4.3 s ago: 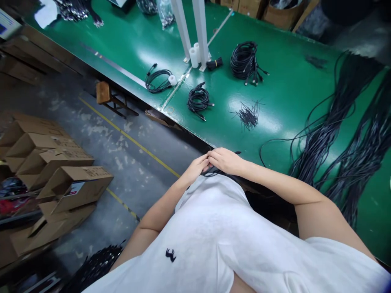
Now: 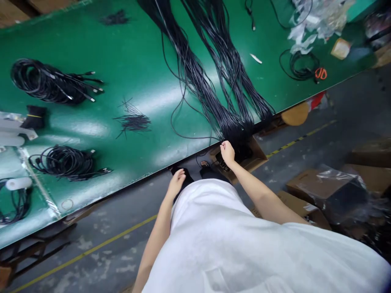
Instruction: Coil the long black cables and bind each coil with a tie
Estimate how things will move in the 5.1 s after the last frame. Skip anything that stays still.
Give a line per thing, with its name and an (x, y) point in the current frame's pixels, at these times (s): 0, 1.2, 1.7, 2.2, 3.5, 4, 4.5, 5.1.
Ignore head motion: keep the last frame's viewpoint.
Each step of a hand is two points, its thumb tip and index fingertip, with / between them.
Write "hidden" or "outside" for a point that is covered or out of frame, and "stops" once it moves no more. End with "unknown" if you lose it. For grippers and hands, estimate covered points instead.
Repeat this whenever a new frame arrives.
black cable: (221, 145) (282, 110) (294, 198) (212, 233) (204, 256) (184, 268) (205, 256) (187, 270)
left hand: (183, 175)/(182, 169) (206, 214)/(206, 218) (213, 238)/(215, 241) (214, 241)/(216, 238) (210, 263)/(218, 256) outside (212, 259)/(217, 244) outside

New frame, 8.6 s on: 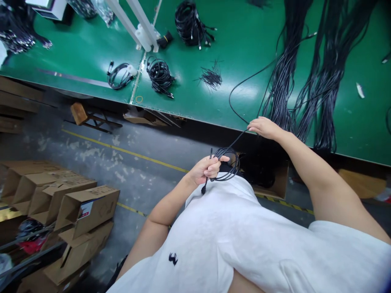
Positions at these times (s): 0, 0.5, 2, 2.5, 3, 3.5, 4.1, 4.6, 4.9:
black cable: (224, 164) (182, 174) (170, 170) (195, 177) (193, 190) (175, 188) (176, 186) (170, 139) (174, 118)
left hand: (221, 158)/(228, 160) (155, 184)/(161, 189) (142, 172)/(142, 168) (195, 181)/(202, 182) (181, 203)/(193, 200) (164, 189)/(171, 192) (165, 194)/(173, 193) (163, 141)/(170, 149) (163, 115)/(173, 129)
right hand: (249, 128)/(248, 129) (256, 129)/(258, 133) (241, 147)/(243, 149) (199, 169)/(197, 162) (200, 177)/(200, 178) (197, 175)/(196, 168) (174, 174)/(176, 174) (172, 143)/(176, 145) (177, 118)/(170, 117)

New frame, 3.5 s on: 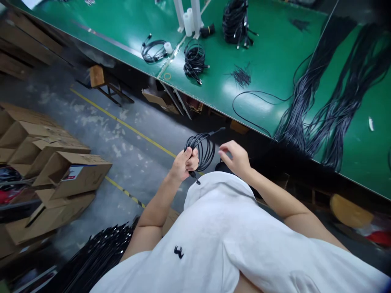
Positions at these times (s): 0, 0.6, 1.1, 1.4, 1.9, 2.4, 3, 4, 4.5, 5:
black cable: (200, 151) (198, 152) (196, 114) (207, 94) (214, 81) (211, 78) (222, 80) (199, 77) (199, 91) (205, 92)
black twist tie: hidden hidden hidden hidden hidden (247, 75) (221, 83) (198, 82) hidden hidden
left hand: (192, 148)/(194, 156) (193, 153)/(196, 157) (195, 109)/(196, 121) (202, 85)/(205, 103) (212, 74)/(212, 87) (208, 76)/(210, 84) (221, 71)/(222, 86) (195, 80)/(198, 85) (202, 80)/(204, 90) (210, 75)/(207, 85)
right hand: (218, 150)/(218, 144) (197, 143)/(197, 145) (194, 119)/(197, 123) (207, 96)/(201, 94) (213, 80)/(209, 84) (245, 74)/(246, 78) (217, 84)/(216, 91) (200, 82)/(198, 86) (201, 85)/(205, 90) (207, 84)/(210, 90)

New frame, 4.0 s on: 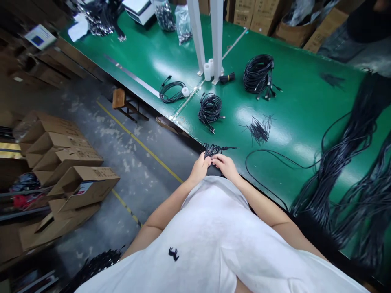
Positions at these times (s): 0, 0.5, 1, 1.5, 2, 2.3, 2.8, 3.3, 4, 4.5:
black cable: (213, 153) (211, 174) (217, 173) (222, 163) (233, 157) (233, 156) (219, 133) (220, 125) (211, 106) (209, 109)
left hand: (208, 157)/(211, 160) (216, 164)/(217, 172) (225, 162)/(221, 164) (225, 159)/(233, 155) (237, 158)/(238, 152) (234, 147)/(231, 148) (225, 135)/(227, 132) (208, 113)/(212, 118) (208, 106)/(205, 100) (206, 113)/(206, 111)
right hand: (213, 159)/(211, 161) (214, 170)/(217, 169) (220, 166)/(223, 166) (227, 155)/(228, 157) (238, 150)/(238, 150) (238, 145)/(237, 146) (225, 138)/(225, 147) (227, 119)/(226, 121) unknown

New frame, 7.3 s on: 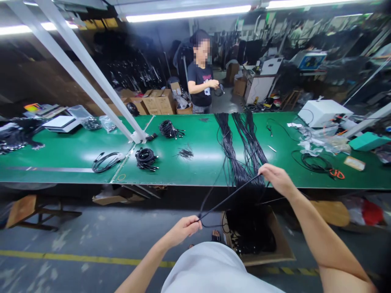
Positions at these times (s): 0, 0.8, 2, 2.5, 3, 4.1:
black cable: (231, 195) (191, 240) (186, 233) (155, 216) (189, 213) (167, 228)
left hand: (199, 223)/(199, 230) (181, 208)/(186, 206) (185, 220)/(187, 228) (137, 218)/(143, 210) (190, 220)/(193, 225) (158, 220)/(164, 214)
right hand: (259, 170)/(258, 177) (204, 235)/(208, 237) (186, 217)/(186, 221) (220, 235)/(220, 235) (202, 222)/(204, 227) (212, 241)/(214, 244)

